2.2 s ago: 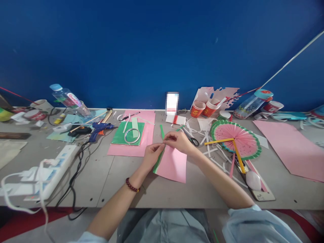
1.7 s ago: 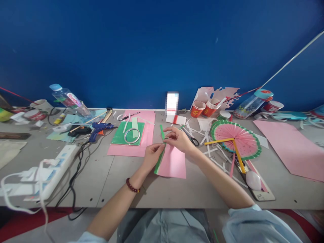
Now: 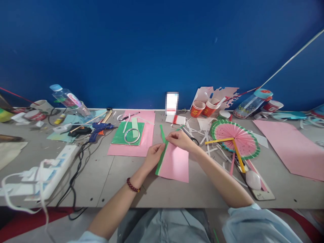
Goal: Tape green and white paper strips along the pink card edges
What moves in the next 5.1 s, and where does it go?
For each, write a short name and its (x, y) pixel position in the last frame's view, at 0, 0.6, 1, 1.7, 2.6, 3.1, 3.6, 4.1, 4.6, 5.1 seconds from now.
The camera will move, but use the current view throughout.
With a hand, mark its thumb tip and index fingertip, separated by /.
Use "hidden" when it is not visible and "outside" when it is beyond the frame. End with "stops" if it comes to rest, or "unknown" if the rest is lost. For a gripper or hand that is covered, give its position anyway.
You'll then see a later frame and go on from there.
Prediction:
pink card with green edge: (174, 162) (177, 162) (181, 167) (185, 167) (186, 170) (187, 171) (186, 172) stops
white tape roll: (132, 136) (132, 136) (132, 136) (132, 136) (132, 136) (132, 136) (132, 136) (132, 136) (131, 136) (158, 123)
left hand: (166, 144)/(166, 152) (168, 146)/(166, 154) (169, 152)/(164, 160) (174, 163)/(174, 158) (178, 170)/(180, 162) (175, 165)/(176, 162) (175, 164)/(174, 163) (173, 160)/(174, 161) (171, 160)/(173, 160) (165, 148)/(168, 147)
right hand: (166, 138)/(169, 143) (166, 139)/(171, 144) (171, 136)/(168, 138) (182, 128)/(177, 129) (190, 139)/(184, 136) (188, 139)/(183, 134) (184, 139)/(180, 137) (153, 138)/(146, 139) (139, 137)/(137, 139) (159, 129)/(158, 129)

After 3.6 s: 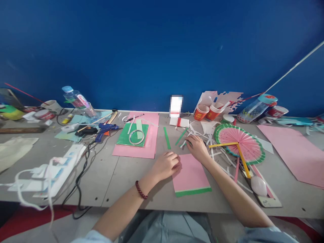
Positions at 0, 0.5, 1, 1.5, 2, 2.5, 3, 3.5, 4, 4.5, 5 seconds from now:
white tape roll: (137, 137) (137, 137) (136, 137) (163, 125) (183, 146) (184, 147) (186, 150) (186, 152) (185, 153) (186, 153) (188, 154)
left hand: (179, 166)/(178, 165) (177, 163)/(177, 164) (175, 162)/(177, 162) (170, 150)/(172, 149) (179, 156)/(176, 155) (175, 153)/(176, 155) (171, 150)/(174, 148) (173, 151)/(175, 151) (172, 151)/(172, 146) (175, 155)/(174, 153) (176, 153)/(175, 151)
right hand: (188, 142)/(184, 140) (158, 140)/(151, 141) (143, 139)/(141, 141) (164, 131)/(163, 131) (181, 155)/(179, 156) (182, 155)/(179, 156) (182, 156)/(181, 159) (180, 157)/(181, 160) (181, 157)/(180, 162) (181, 156)/(181, 153) (184, 155)/(181, 153)

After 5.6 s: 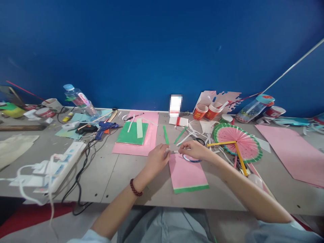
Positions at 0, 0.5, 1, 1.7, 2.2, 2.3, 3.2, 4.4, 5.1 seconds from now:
white tape roll: (191, 154) (198, 159) (196, 158) (185, 161) stops
left hand: (171, 154)/(172, 150) (180, 173)/(181, 163) (182, 181)/(181, 167) (179, 183)/(181, 170) (180, 184)/(178, 168) stops
right hand: (180, 150)/(181, 154) (188, 144)/(189, 149) (182, 150)/(185, 153) (172, 157)/(175, 158) stops

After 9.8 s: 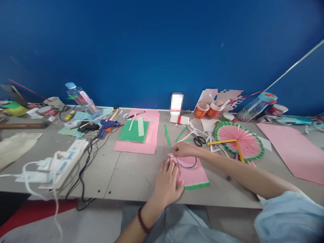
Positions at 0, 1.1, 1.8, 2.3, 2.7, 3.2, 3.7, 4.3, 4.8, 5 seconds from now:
white tape roll: (187, 159) (188, 158) (190, 158) (191, 158) (192, 159) (192, 161) (193, 160) stops
left hand: (181, 181)/(179, 166) (181, 181)/(179, 166) (181, 181)/(178, 164) (183, 178)/(177, 158) (182, 175)/(177, 158) (181, 169)/(178, 156) stops
right hand: (176, 155)/(177, 157) (175, 156)/(178, 157) (175, 155)/(180, 157) (178, 155)/(181, 157) (180, 155)/(182, 156) (180, 155)/(181, 156) (180, 154)/(183, 155) (184, 153)/(187, 156) stops

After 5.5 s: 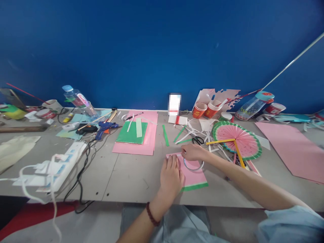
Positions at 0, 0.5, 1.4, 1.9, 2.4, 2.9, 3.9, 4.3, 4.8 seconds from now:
white tape roll: (193, 161) (196, 161) (199, 160) (199, 160) (198, 160) (199, 160) (199, 159) (201, 165) (203, 163)
left hand: (180, 170)/(178, 157) (182, 170)/(181, 156) (183, 170)/(182, 155) (183, 170)/(181, 154) (183, 169)/(181, 155) (184, 169)/(183, 154) (185, 169)/(184, 154) (181, 172)/(180, 158) (183, 172)/(183, 158)
right hand: (183, 153)/(184, 155) (184, 154)/(188, 157) (188, 152)/(193, 156) (188, 151)/(191, 155) (188, 151)/(190, 154) (188, 152)/(191, 154) (188, 153)/(194, 156) (185, 156)/(189, 157) (188, 156)/(191, 160)

